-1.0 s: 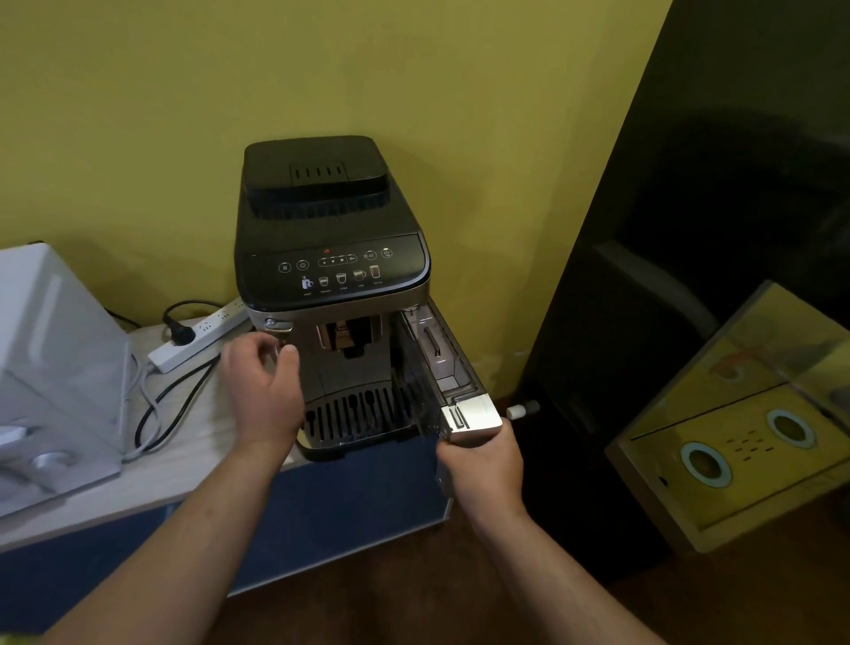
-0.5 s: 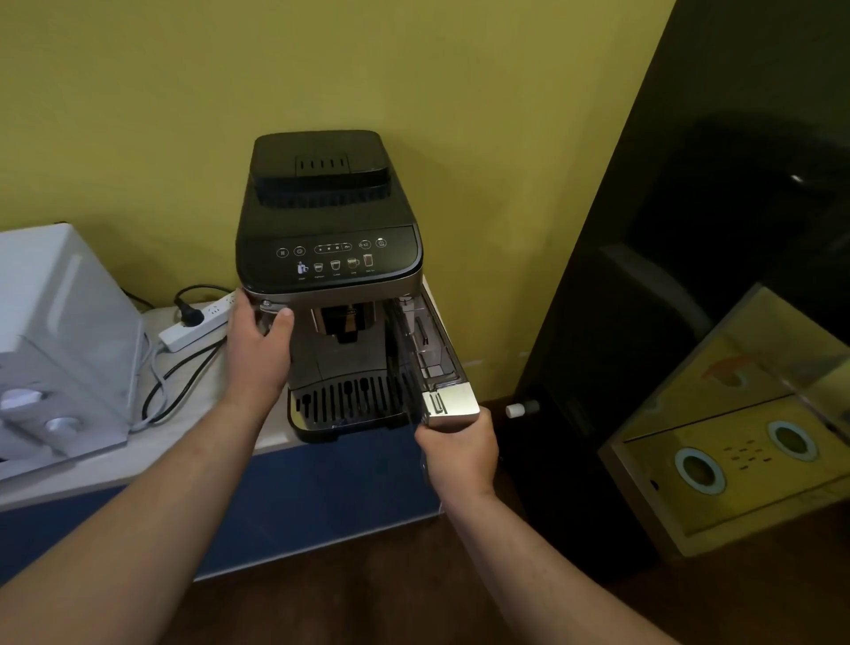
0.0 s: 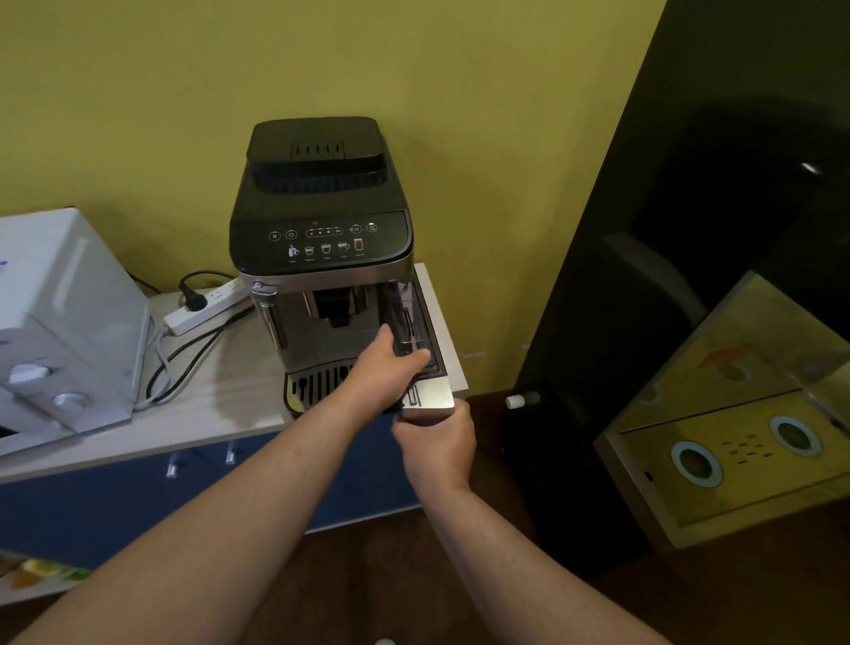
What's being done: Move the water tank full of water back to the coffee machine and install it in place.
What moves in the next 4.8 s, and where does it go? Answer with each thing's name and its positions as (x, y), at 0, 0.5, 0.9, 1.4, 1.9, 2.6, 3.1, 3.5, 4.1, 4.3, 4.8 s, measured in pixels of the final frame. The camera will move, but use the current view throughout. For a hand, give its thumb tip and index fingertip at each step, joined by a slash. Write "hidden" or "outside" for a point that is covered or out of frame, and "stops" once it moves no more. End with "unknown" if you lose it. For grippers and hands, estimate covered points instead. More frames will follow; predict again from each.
clear water tank with silver front: (414, 354) (412, 344) (412, 348) (410, 355) (407, 351) (408, 355) (401, 342) (404, 341) (402, 329) stops
left hand: (424, 349)/(416, 335) (399, 343)/(401, 324) (400, 344)/(395, 317) (413, 439)/(403, 366) (450, 421)/(381, 361) (450, 417)/(391, 363) (444, 400)/(387, 350) (447, 401)/(386, 363) (436, 371)/(395, 347) (434, 360)/(392, 338) (408, 347)/(402, 341)
right hand: (391, 418)/(430, 395) (387, 404)/(424, 381) (394, 410)/(416, 386) (426, 426)/(422, 398) (454, 385)/(439, 392) (409, 296)/(386, 329) (409, 284)/(385, 313) (406, 317)/(410, 281) (409, 288)/(408, 268) (408, 278)/(408, 260) (401, 268)/(390, 221)

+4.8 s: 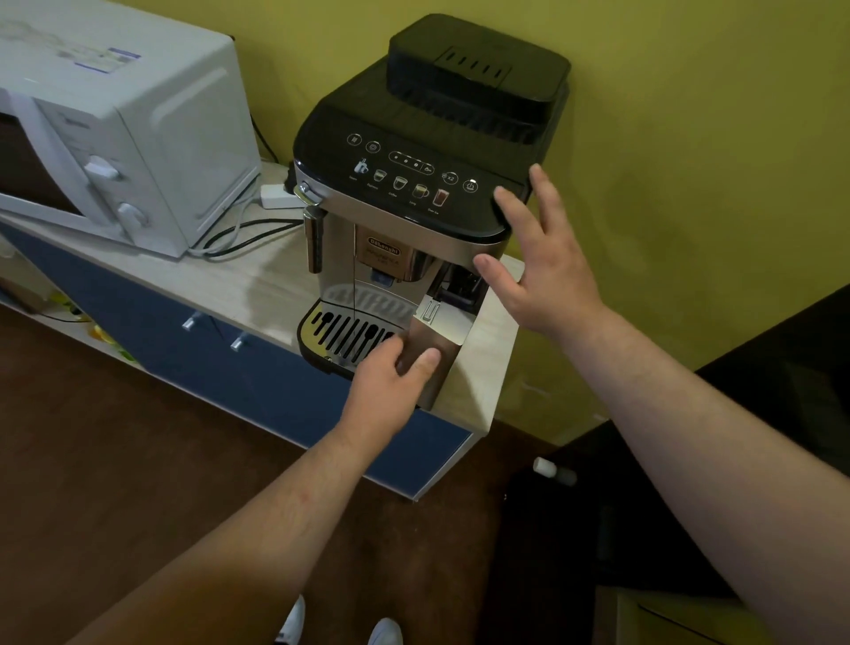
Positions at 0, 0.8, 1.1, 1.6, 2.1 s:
clear water tank with silver front: (442, 322) (450, 311) (451, 316) (452, 306) (452, 303)
left hand: (435, 351)/(433, 340) (444, 325)/(435, 312) (343, 203)/(259, 145) (358, 192)/(330, 142) (358, 190)/(329, 140)
right hand: (478, 255)/(500, 189) (464, 299)/(523, 198) (432, 329)/(489, 287) (449, 302)/(465, 283) (453, 293)/(467, 275)

